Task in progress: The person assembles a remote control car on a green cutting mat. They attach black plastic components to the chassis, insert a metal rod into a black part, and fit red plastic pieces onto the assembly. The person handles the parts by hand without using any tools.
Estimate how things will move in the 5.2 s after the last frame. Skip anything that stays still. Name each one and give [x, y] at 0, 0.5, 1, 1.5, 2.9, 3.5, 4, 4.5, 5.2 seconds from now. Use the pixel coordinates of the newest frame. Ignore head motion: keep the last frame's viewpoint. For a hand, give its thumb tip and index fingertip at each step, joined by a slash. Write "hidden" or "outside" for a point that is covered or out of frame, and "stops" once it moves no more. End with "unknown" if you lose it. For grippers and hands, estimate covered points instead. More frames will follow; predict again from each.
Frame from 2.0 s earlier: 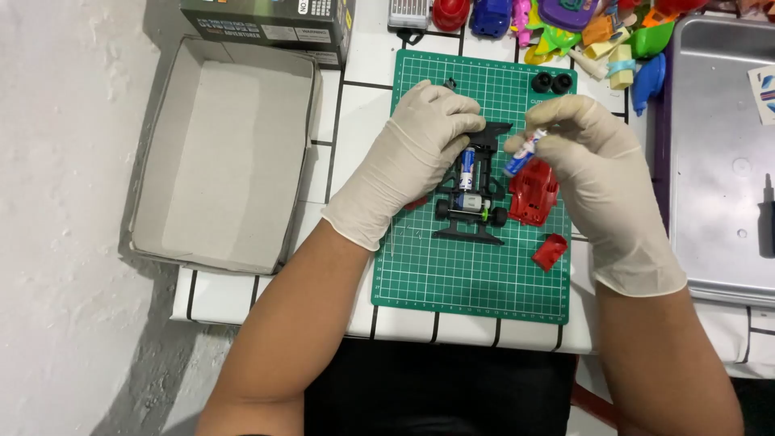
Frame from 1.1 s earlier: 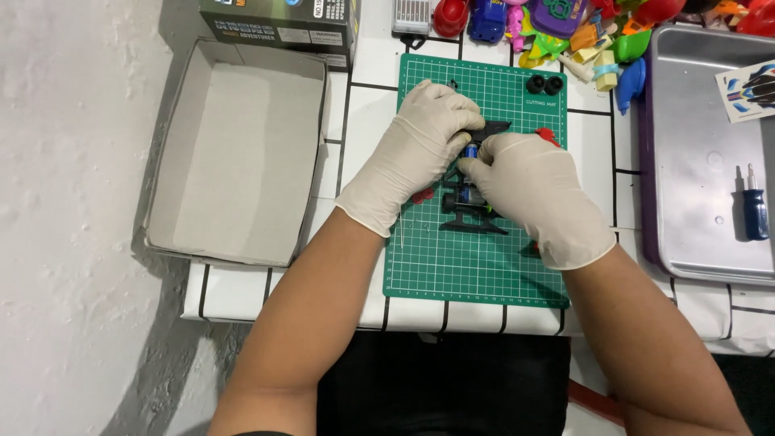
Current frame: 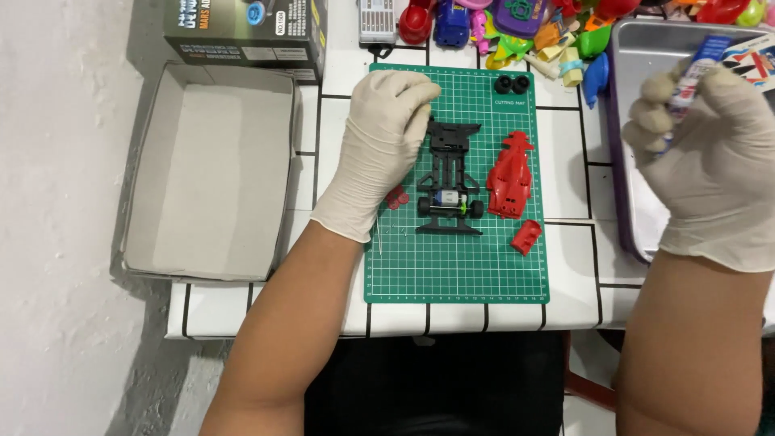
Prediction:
blue and white AA battery: [678, 107] [681, 167] [689, 168] [692, 177] [699, 178] stops
blue and white AA battery: [699, 70] hidden hidden hidden [713, 176] stops
small black plastic retaining clip: [418, 92] [418, 92] [418, 92] [418, 92] [408, 100] [417, 93] hidden hidden [448, 163]
left hand: [424, 99]/[441, 92] [407, 91]/[428, 87] [403, 89]/[420, 81] [399, 93]/[411, 83] [400, 106]/[412, 95] [405, 104]/[419, 94] [452, 103]/[467, 93] [460, 109]/[468, 98] [443, 137]/[447, 110]
right hand: [704, 81]/[683, 81] [689, 181]/[668, 164] [692, 184]/[694, 149] [675, 193]/[689, 148] [547, 61]/[539, 52] [513, 99]/[507, 82] [465, 123]/[474, 90] [471, 129]/[475, 113] [457, 165]/[459, 157]

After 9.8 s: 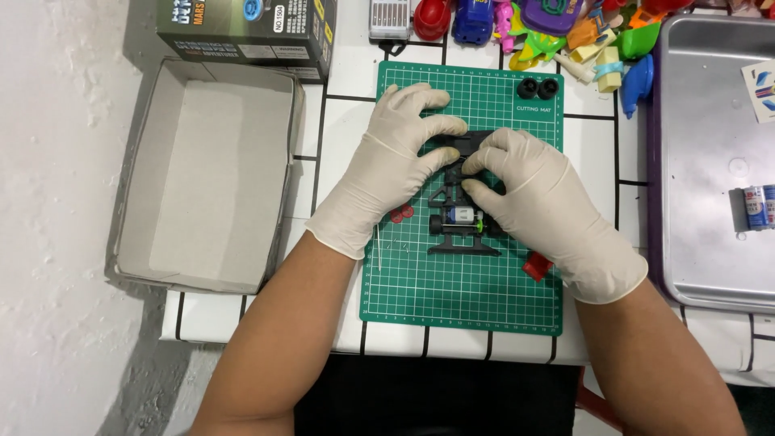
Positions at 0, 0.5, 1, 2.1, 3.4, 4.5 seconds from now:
left hand: [455, 153]/[465, 132] [455, 155]/[465, 130] [453, 138]/[460, 117] [454, 150]/[462, 132] [424, 121]/[430, 118] [420, 123]/[429, 114]
right hand: [468, 184]/[467, 172] [471, 182]/[468, 173] [476, 185]/[472, 167] [491, 163]/[464, 156] [480, 182]/[464, 148] [476, 186]/[464, 137]

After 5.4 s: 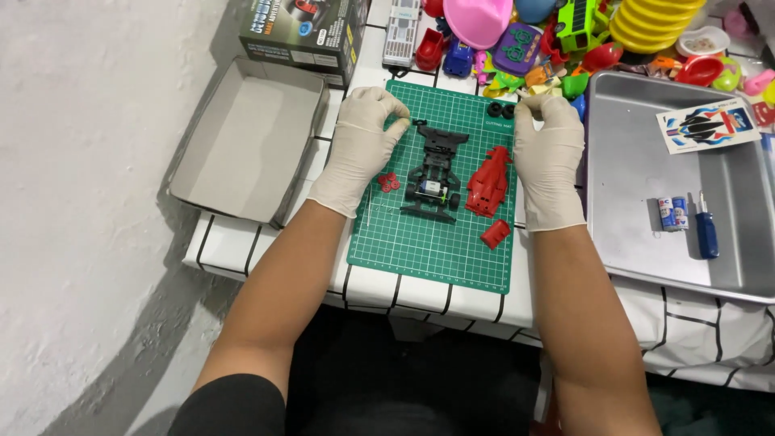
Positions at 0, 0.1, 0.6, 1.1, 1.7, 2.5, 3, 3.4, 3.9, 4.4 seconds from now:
thin metal axle rod: [369, 201] [369, 201] hidden hidden hidden hidden hidden [444, 103] [444, 108] [444, 109]
black toy wheel: [509, 111] [509, 111] [509, 111] [509, 111] [509, 111] [518, 112] [467, 108] [460, 112] stops
left hand: [407, 122]/[406, 119] [402, 131]/[399, 129] [379, 197]/[367, 199] [373, 199]/[367, 204] [378, 119]/[380, 124] [433, 92]/[435, 84] [442, 102]/[443, 93] [443, 101]/[447, 95] [442, 107]/[448, 102] [444, 107]/[449, 108]
right hand: [520, 105]/[522, 105] [520, 108]/[521, 107] [519, 112]/[517, 109] [518, 113]/[516, 111] [529, 121]/[526, 111] [520, 121]/[525, 103] [466, 115]/[478, 87] [458, 122]/[464, 94] stops

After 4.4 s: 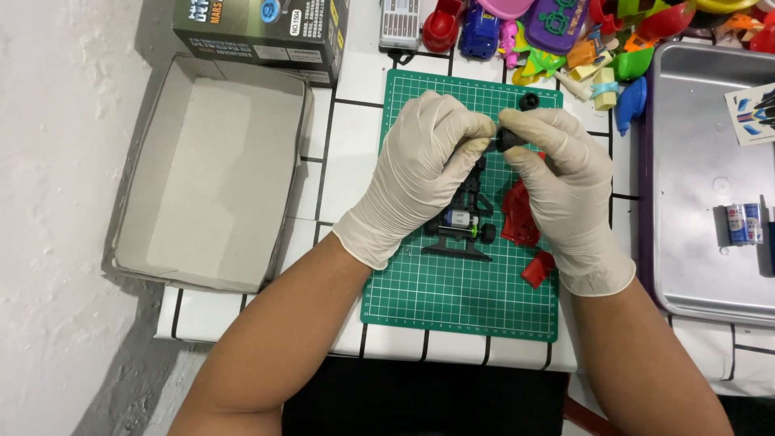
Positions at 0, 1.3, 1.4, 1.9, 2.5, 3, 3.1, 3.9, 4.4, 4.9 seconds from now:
thin metal axle rod: [489, 139] [498, 128] [500, 128] [501, 141] [505, 140] [521, 142] [519, 146] [510, 156] [507, 153] [491, 154]
black toy wheel: [509, 139] [541, 124] [539, 125] [536, 134] [542, 134] [563, 131] [562, 131] [549, 142] [547, 145] [518, 155]
left hand: [485, 131]/[493, 134] [490, 128]/[485, 90] [487, 126]/[483, 115] [493, 140]/[481, 151] [496, 140]/[486, 144] [475, 182]/[489, 117] [476, 194]/[494, 119] [463, 197]/[495, 113] [464, 185]/[497, 103] [460, 180]/[496, 95]
right hand: [506, 144]/[509, 112] [536, 133]/[542, 99] [534, 133]/[539, 103] [529, 143]/[528, 115] [527, 146]/[526, 112] [553, 137]/[543, 115] [553, 139]/[547, 117] [542, 145]/[535, 131] [539, 146]/[533, 134] [512, 166]/[512, 142]

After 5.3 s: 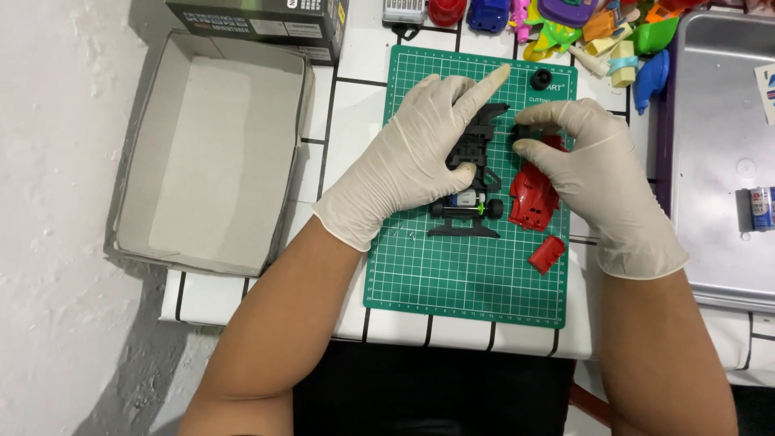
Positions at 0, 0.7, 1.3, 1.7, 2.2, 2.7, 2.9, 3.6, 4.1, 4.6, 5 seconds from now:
black toy car chassis with motor: [469, 172] [468, 174] [469, 174] [469, 174] [467, 176] [468, 176] [468, 175] [469, 176] [468, 179] [470, 183] [473, 187]
black toy wheel: [521, 133] [513, 134] [515, 134] [515, 133] [510, 136] [507, 135] [504, 134] [498, 140] stops
black toy wheel: [540, 79] [540, 79] [540, 79] [540, 79] [540, 79] [540, 79] [540, 79] [541, 79] [547, 81] [512, 108] [471, 103]
left hand: [466, 159]/[505, 68] [471, 159]/[510, 66] [470, 160]/[509, 65] [470, 160]/[510, 65] [471, 162]/[510, 64] [470, 162]/[509, 66] [469, 163]/[507, 66] [472, 160]/[505, 69] [472, 165]/[502, 74] [506, 128]/[519, 81] [480, 116]/[489, 84]
right hand: [520, 143]/[517, 120] [510, 145]/[509, 121] [512, 142]/[508, 121] [514, 141]/[508, 122] [512, 143]/[512, 128] [506, 144]/[516, 129] [502, 147]/[511, 131] [550, 94]/[543, 62] [552, 85]/[548, 66] [517, 116]/[519, 91] [503, 127]/[503, 107]

